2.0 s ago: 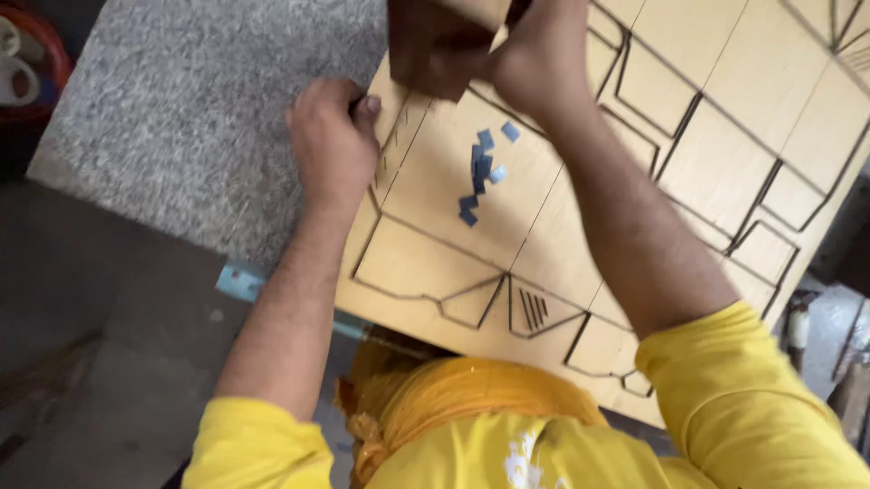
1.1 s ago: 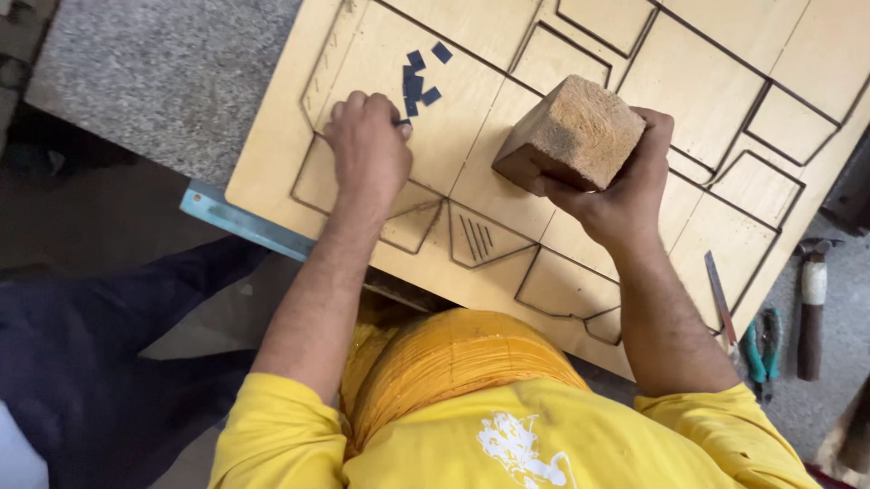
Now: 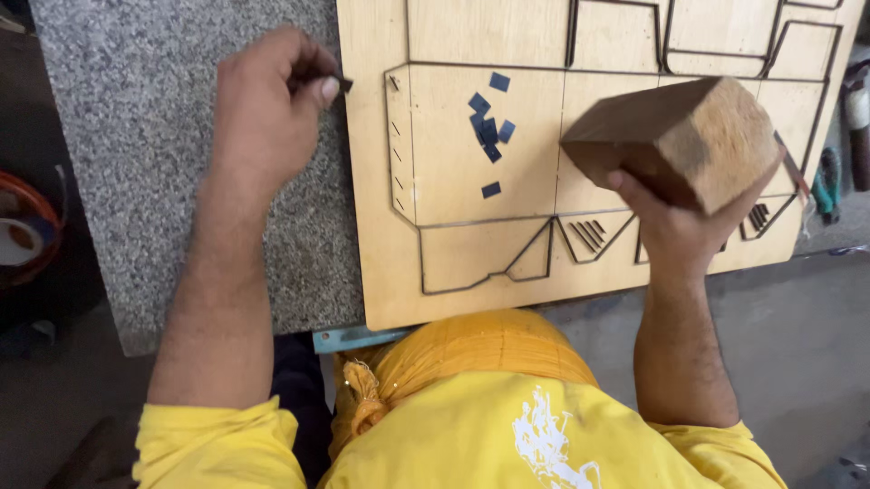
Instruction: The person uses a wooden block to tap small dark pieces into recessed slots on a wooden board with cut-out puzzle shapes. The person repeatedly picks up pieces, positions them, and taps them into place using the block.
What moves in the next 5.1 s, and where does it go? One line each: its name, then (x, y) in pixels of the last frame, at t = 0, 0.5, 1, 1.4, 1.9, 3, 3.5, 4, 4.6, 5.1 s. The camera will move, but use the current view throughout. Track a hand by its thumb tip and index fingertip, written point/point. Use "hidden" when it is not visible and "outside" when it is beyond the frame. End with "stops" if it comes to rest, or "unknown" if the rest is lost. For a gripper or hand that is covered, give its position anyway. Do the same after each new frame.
wooden block: (673, 143) (500, 41) (511, 70) (512, 92) (498, 83) (608, 100) (649, 184) (660, 180) (638, 183) (573, 155)
small dark metal piece: (344, 84) (406, 144) (401, 124) (407, 129) (405, 131) (402, 138) (427, 98) (422, 116) (420, 124) hidden
left hand: (333, 80)/(328, 70) (398, 146)/(398, 136) (390, 138)/(394, 121) (395, 155)/(400, 128) (394, 150)/(399, 125) (390, 140)/(394, 130) (411, 81)/(422, 90) (408, 91)/(417, 97) (417, 106)/(409, 105) (415, 105)/(402, 102)
right hand: (617, 184)/(768, 147) (468, 101)/outside (541, 116)/(522, 4) (540, 124)/(518, 28) (513, 135)/(497, 23) (579, 139)/(660, 38) (599, 213)/(699, 148) (617, 217)/(667, 166) (594, 197)/(672, 143) (575, 172)/(624, 132)

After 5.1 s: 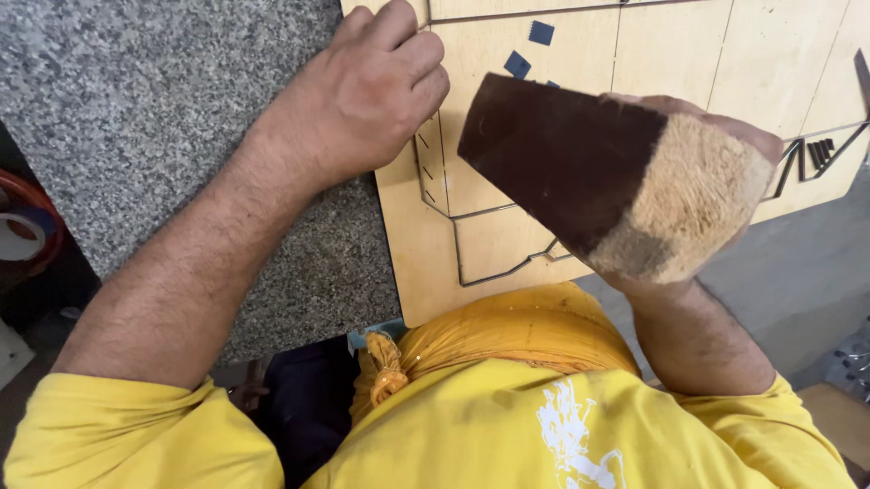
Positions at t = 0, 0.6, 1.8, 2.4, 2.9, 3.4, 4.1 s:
wooden block: (618, 177) (575, 155) (598, 140) (691, 260) (654, 308) (678, 332) (667, 374)
left hand: (427, 96)/(411, 91) (426, 96)/(417, 89) (373, 96)/(339, 95) (352, 136)/(391, 5) (300, 184)/(379, 83) (303, 350)/(311, 253) (334, 387)/(311, 318)
right hand: (619, 203)/(694, 147) (524, 194)/(651, 120) (445, 163)/(551, 61) (637, 291)/(759, 245) (612, 326)/(701, 298) (650, 356)/(715, 302) (664, 386)/(701, 332)

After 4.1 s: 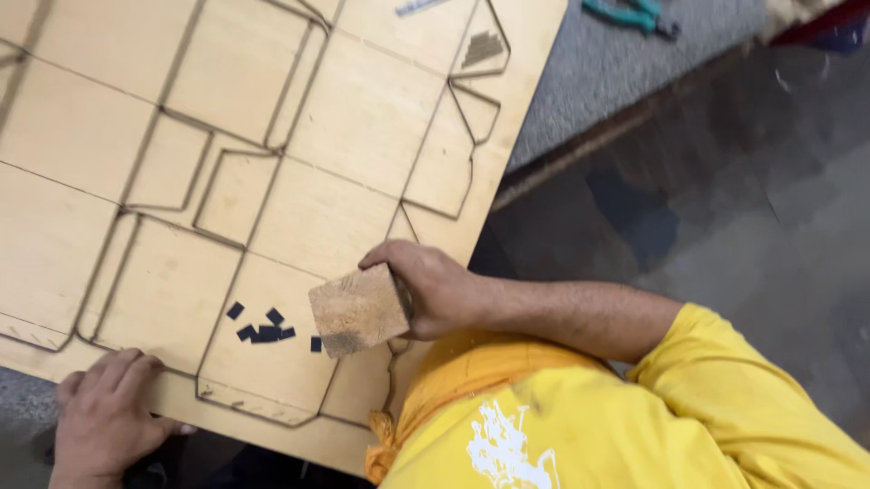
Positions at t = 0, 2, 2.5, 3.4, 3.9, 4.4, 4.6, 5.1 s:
wooden block: (359, 311) (439, 64) (453, 152) (524, 157) (531, 169) (510, 163) (473, 178) (468, 176)
plywood die board with slots: (245, 190) (193, 156) (174, 161) (253, 192) stops
small dark metal piece: hidden hidden hidden (359, 199) (376, 204) (376, 207) (379, 215) (379, 215)
left hand: (187, 430)/(147, 365) (347, 281)/(289, 250) (346, 244)/(313, 206) (364, 195)/(368, 188) (371, 206)/(366, 186) (374, 210)/(361, 200) (372, 219)/(349, 191) (339, 217)/(330, 206)
right hand: (381, 327)/(363, 264) (431, 88)/(463, 53) (425, 182)/(485, 140) (490, 201)/(559, 138) (502, 208)/(570, 146) (480, 209)/(542, 133) (452, 223)/(512, 139) (437, 224)/(470, 145)

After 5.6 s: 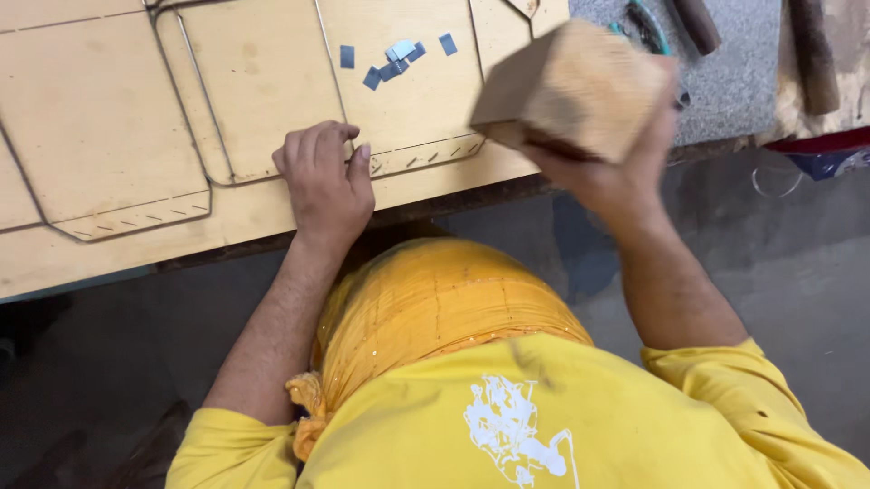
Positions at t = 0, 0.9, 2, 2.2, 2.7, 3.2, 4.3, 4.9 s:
wooden block: (571, 92) (612, 117) (611, 116) (612, 114) (536, 130) (547, 173) (599, 133) (633, 98)
small dark metal piece: hidden (454, 129) (463, 143) (462, 139) (456, 151) stops
left hand: (366, 149)/(356, 132) (427, 127)/(435, 119) (442, 145)/(431, 131) (443, 143)/(433, 132) (441, 154)/(439, 134) (408, 159)/(392, 130) (367, 95)/(358, 66) (379, 91)/(368, 67)
right hand: (519, 144)/(612, 60) (568, 157)/(649, 110) (569, 157)/(659, 99) (567, 152)/(657, 92) (495, 161)/(577, 98) (498, 205)/(580, 120) (556, 163)/(616, 76) (579, 145)/(679, 90)

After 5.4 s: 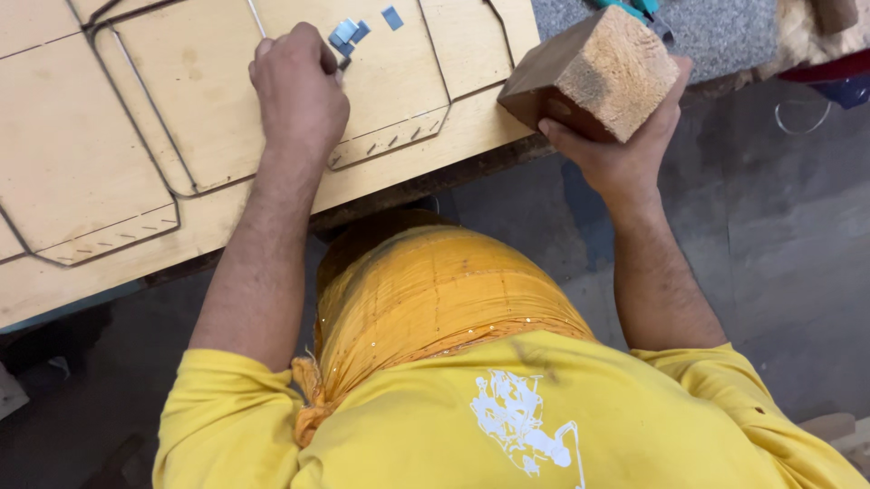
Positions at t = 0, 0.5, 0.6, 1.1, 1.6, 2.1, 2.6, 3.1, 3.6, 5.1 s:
wooden block: (591, 76) (589, 82) (587, 84) (590, 92) (585, 97) (584, 97) (559, 133) (548, 105) (524, 106) (461, 192)
small dark metal piece: (341, 61) (340, 76) (340, 82) (422, 131) (421, 133) (426, 137) (434, 134) (434, 134) (434, 134) hidden
left hand: (331, 72)/(329, 68) (343, 86)/(333, 69) (343, 89)/(334, 80) (413, 131)/(414, 118) (412, 136)/(410, 101) (419, 137)/(426, 116) (402, 163)/(376, 116) (369, 143)/(356, 122) (348, 46)/(359, 9) (219, 181)/(210, 175)
right hand: (545, 121)/(632, 70) (543, 124)/(631, 66) (544, 126)/(632, 69) (545, 127)/(631, 64) (541, 130)/(633, 61) (542, 130)/(630, 59) (513, 165)/(604, 89) (484, 136)/(544, 50) (489, 151)/(559, 85) (436, 240)/(486, 171)

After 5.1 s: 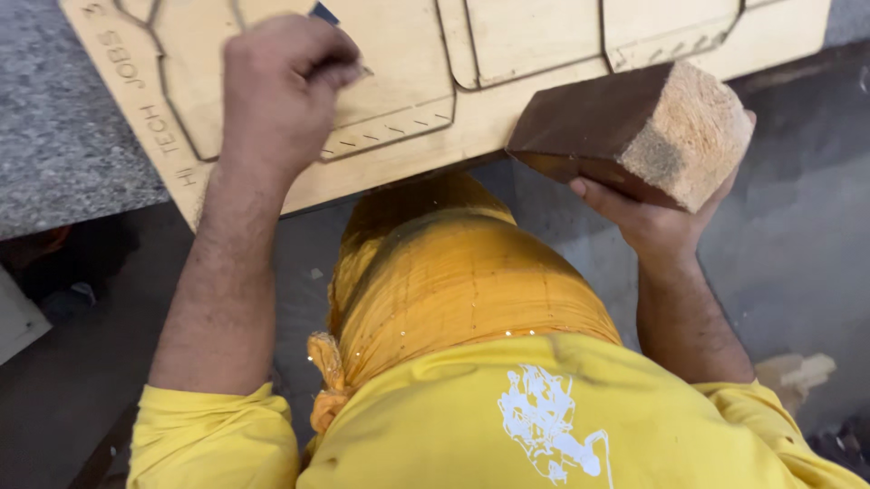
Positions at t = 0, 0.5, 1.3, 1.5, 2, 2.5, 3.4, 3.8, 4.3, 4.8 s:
wooden block: (636, 133) (603, 156) (592, 160) (597, 154) (569, 187) (587, 163) (585, 143) (537, 83) (539, 75) (610, 82)
small dark metal piece: (362, 71) (412, 99) hidden hidden hidden (351, 90) (411, 89) (434, 88) (429, 81) (428, 80)
left hand: (355, 59)/(349, 49) (393, 88)/(414, 61) (437, 86)/(447, 80) (435, 79)/(449, 65) (330, 163)/(328, 162) (353, 97)/(337, 72) (429, 70)/(431, 69) (423, 63)/(425, 64) (411, 72)/(421, 57) (429, 83)/(424, 68)
right hand: (583, 184)/(679, 113) (557, 202)/(646, 142) (542, 200)/(659, 134) (543, 200)/(682, 131) (525, 219)/(625, 174) (539, 204)/(649, 147) (538, 188)/(644, 123) (493, 130)/(624, 59) (491, 127)/(634, 45) (553, 138)/(714, 61)

